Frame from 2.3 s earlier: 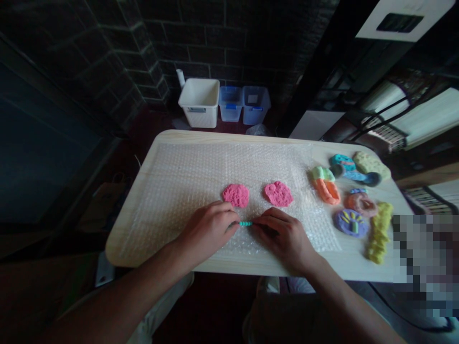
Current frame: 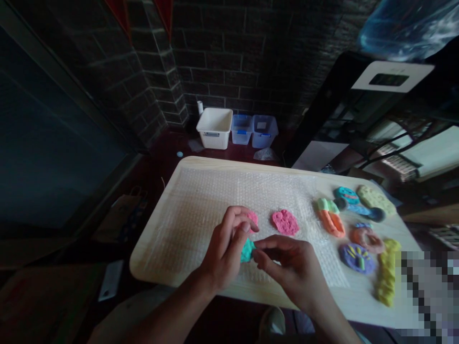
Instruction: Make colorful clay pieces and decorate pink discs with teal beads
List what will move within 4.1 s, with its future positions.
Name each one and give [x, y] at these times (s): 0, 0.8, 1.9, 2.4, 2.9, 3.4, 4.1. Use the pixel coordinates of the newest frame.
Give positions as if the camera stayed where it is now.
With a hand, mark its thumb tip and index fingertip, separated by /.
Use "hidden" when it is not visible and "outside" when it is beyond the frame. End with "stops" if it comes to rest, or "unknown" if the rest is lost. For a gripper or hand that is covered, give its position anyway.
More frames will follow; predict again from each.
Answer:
teal clay lump: [247, 250] [246, 249] [222, 224] [209, 209] [226, 215] [243, 232] [222, 213]
left hand: [248, 222]/[253, 219] [250, 220]/[249, 217] [232, 214]/[234, 213] [220, 215]/[218, 199] [235, 224]/[234, 206] [248, 238]/[256, 219] [236, 216]/[235, 212]
right hand: [253, 255]/[249, 252] [257, 256]/[249, 245] [295, 230]/[292, 226] [288, 232]/[288, 232] [286, 234]/[289, 234] [272, 233]/[266, 232] [288, 230]/[291, 230]

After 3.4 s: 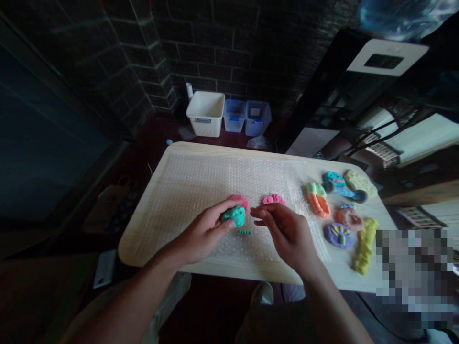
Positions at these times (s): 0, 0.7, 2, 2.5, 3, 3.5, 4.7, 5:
teal clay lump: [235, 216] [215, 199] [214, 213] [212, 212] stops
strand of teal clay beads: [245, 232] [245, 232] [245, 232] [245, 232] [245, 232] hidden [231, 219] [234, 220]
single small teal clay bead: hidden [283, 209] [271, 212] hidden hidden hidden hidden hidden
left hand: [237, 220]/[246, 201] [226, 199]/[225, 196] [211, 217]/[223, 202] [232, 225]/[240, 216] [244, 238]/[250, 229] [250, 235]/[252, 238] [233, 220]/[239, 220] [237, 220]/[243, 219]
right hand: [261, 214]/[256, 214] [277, 211]/[280, 211] [270, 216]/[263, 211] [280, 234]/[286, 235] [284, 216]/[279, 212] [286, 216]/[289, 214] [253, 215]/[252, 215] [256, 217]/[259, 220]

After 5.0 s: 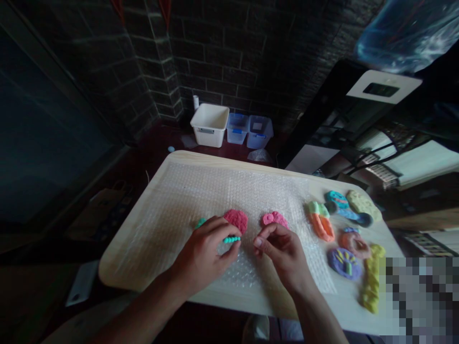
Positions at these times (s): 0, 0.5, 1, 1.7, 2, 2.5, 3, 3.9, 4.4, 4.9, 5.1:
single small teal clay bead: hidden hidden hidden hidden hidden hidden hidden [276, 224] [273, 234] [269, 245] hidden
right hand: [255, 238]/[259, 241] [263, 235]/[261, 240] [263, 235]/[258, 239] [283, 248]/[276, 251] [286, 249]/[286, 246] [294, 242]/[288, 239] [284, 228]/[277, 219] [277, 225]/[269, 219] [266, 238]/[267, 238] [258, 250]/[264, 244] [259, 244]/[262, 249]

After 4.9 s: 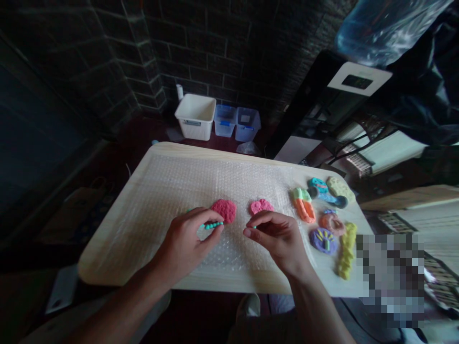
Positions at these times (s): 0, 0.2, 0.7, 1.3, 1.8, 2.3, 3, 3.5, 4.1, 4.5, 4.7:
strand of teal clay beads: [214, 226] [215, 225] [211, 225] [217, 230] [220, 232] [223, 236] [223, 238] [223, 239] [224, 238] [225, 238] [228, 239]
single small teal clay bead: [255, 227] hidden hidden hidden [242, 230] [236, 234] hidden hidden hidden hidden hidden
left hand: [219, 225]/[224, 225] [219, 226]/[224, 226] [216, 225]/[221, 225] [221, 230]/[225, 227] [224, 235]/[228, 232] [228, 238]/[231, 236] [227, 239]/[233, 238] [228, 240]/[234, 239] [228, 240]/[234, 238] [230, 241]/[235, 237] [231, 244]/[236, 233]
right hand: [245, 233]/[250, 227] [245, 228]/[248, 233] [239, 233]/[247, 234] [239, 235]/[241, 231] [243, 236]/[241, 231] [237, 240]/[234, 234] [234, 245]/[231, 240] [233, 247]/[231, 240] [237, 243]/[233, 239] stops

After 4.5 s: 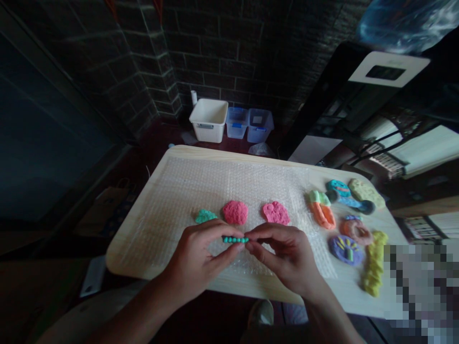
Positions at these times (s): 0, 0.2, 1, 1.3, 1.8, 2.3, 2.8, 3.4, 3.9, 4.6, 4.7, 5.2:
strand of teal clay beads: [236, 240] [239, 241] [239, 240] [243, 236] [247, 234] [246, 234] [244, 234] [239, 209] [233, 204] stops
left hand: [241, 243]/[246, 239] [243, 246]/[247, 235] [241, 244]/[246, 240] [239, 242]/[242, 228] [236, 238]/[241, 233] [237, 240]/[241, 229] [238, 239]/[242, 232] [213, 205]/[215, 204] stops
right hand: [247, 247]/[243, 241] [249, 245]/[246, 242] [248, 249]/[247, 240] [253, 245]/[252, 240] [255, 242]/[255, 234] [255, 241]/[254, 232] [253, 241]/[252, 234] [248, 214]/[245, 212] [243, 208]/[239, 206] stops

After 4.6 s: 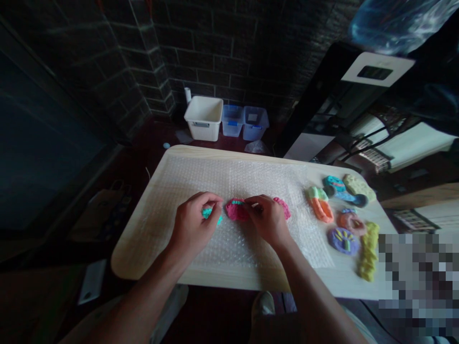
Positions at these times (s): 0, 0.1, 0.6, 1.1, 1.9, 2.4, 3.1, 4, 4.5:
strand of teal clay beads: [237, 203] [238, 203] [238, 202] [238, 202] [234, 207] [235, 207] [250, 226] [246, 243] [245, 242]
left hand: [221, 202]/[223, 204] [221, 203]/[223, 204] [220, 203]/[223, 204] [220, 202]/[222, 204] [218, 203]/[222, 204] [218, 203]/[222, 205] [216, 222]/[219, 210] [251, 247]/[254, 243] [249, 247]/[252, 241]
right hand: [248, 205]/[243, 204] [247, 205]/[244, 204] [247, 206]/[243, 204] [249, 207]/[244, 205] [237, 216]/[235, 220] [236, 217]/[235, 218] [259, 230]/[257, 229] [256, 249]/[252, 245] [257, 249]/[254, 245]

